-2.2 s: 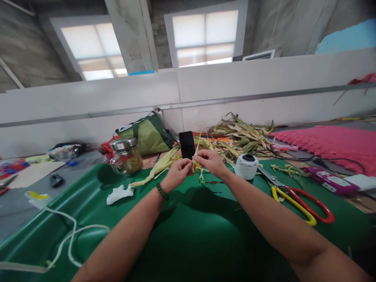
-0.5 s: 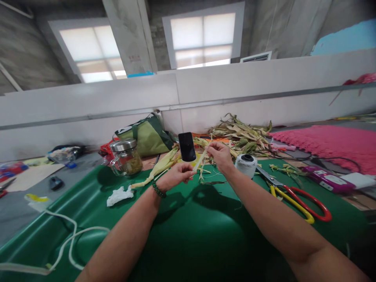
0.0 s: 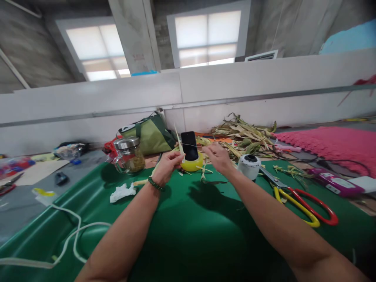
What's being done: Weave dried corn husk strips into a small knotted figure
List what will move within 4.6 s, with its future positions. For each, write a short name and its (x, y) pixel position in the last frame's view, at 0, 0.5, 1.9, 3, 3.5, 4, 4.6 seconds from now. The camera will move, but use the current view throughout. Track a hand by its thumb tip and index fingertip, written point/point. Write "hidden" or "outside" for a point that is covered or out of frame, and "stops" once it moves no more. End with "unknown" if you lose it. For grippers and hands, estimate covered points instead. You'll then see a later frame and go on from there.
pale corn husk strip: (180, 146) (184, 150) (189, 150) (194, 149) (187, 150) stops
left hand: (188, 156)/(183, 159) (194, 158)/(190, 161) (200, 163)/(195, 166) (198, 164)/(195, 163) (197, 163)/(192, 160) (197, 165)/(195, 163) (196, 160)/(192, 161)
right hand: (203, 148)/(203, 150) (192, 163)/(193, 168) (192, 167)/(198, 164) (195, 164)/(195, 166) (195, 162)/(194, 163) (196, 164)/(196, 168) (193, 164)/(194, 167)

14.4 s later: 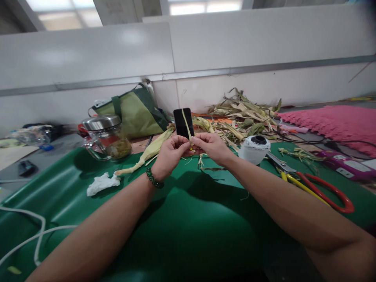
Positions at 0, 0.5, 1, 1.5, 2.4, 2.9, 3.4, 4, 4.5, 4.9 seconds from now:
pale corn husk strip: (187, 127) (185, 127) (189, 127) (190, 127) (194, 129) (198, 132) (201, 139) (213, 152) (220, 156) (221, 167)
red and yellow handled scissors: (299, 179) (299, 179) (299, 179) (299, 179) (299, 179) (293, 176) outside (289, 210) (273, 207) (302, 203)
left hand: (197, 142)/(189, 145) (196, 141)/(190, 144) (197, 143)/(190, 145) (196, 142)/(190, 144) (195, 142)/(190, 143) (200, 145)/(194, 145) (201, 148)/(196, 148) (214, 164)/(208, 162) (218, 172)/(213, 168) (218, 168)/(210, 166)
right hand: (188, 140)/(191, 145) (187, 142)/(190, 147) (188, 140)/(193, 147) (188, 143)/(191, 145) (250, 129)/(246, 135) (309, 191)/(299, 177) outside/(372, 194) (265, 239)/(267, 192) (253, 227)/(265, 192) (284, 196)/(289, 185)

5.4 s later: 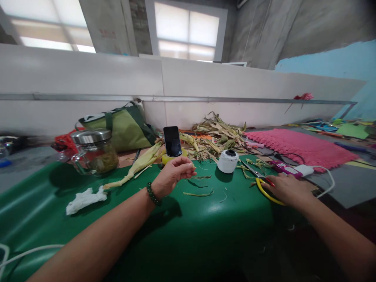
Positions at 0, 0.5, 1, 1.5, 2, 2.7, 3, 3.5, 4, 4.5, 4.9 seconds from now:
small knotted corn husk figure: (189, 171) (189, 171) (189, 171) (184, 160) (186, 161) (188, 160) (189, 161) (188, 162) (189, 163) (189, 167) (189, 170)
left hand: (197, 165)/(190, 165) (188, 158)/(183, 157) (188, 162)/(185, 160) (187, 167)/(184, 167) (193, 165)/(192, 167) (192, 163)/(185, 164) (193, 165)/(187, 165) (188, 164)/(187, 161) (193, 163)/(188, 161) (193, 163)/(190, 162) (194, 166)/(191, 165)
right hand: (260, 178)/(264, 182) (183, 158)/(180, 158) (193, 147)/(193, 150) (187, 157)/(186, 159) (189, 157)/(189, 159) (191, 155)/(190, 156) (191, 155)/(190, 158) (190, 157)/(191, 159) (187, 158)/(186, 160) (189, 160)/(189, 162) (189, 164)/(194, 164)

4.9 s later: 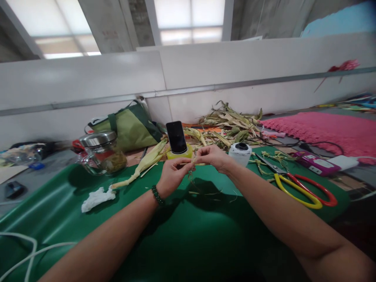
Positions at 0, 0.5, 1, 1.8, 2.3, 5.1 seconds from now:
small knotted corn husk figure: (192, 168) (187, 178) (186, 177) (182, 176) (182, 176) (178, 166)
left hand: (197, 164)/(195, 163) (196, 167)/(194, 164) (197, 169)/(193, 168) (196, 163)/(193, 167) (196, 162)/(194, 166) (187, 153)/(184, 154)
right hand: (192, 162)/(198, 161) (190, 162)/(194, 163) (194, 167)/(194, 167) (194, 166)/(192, 164) (193, 164)/(192, 166) (234, 104)/(243, 105)

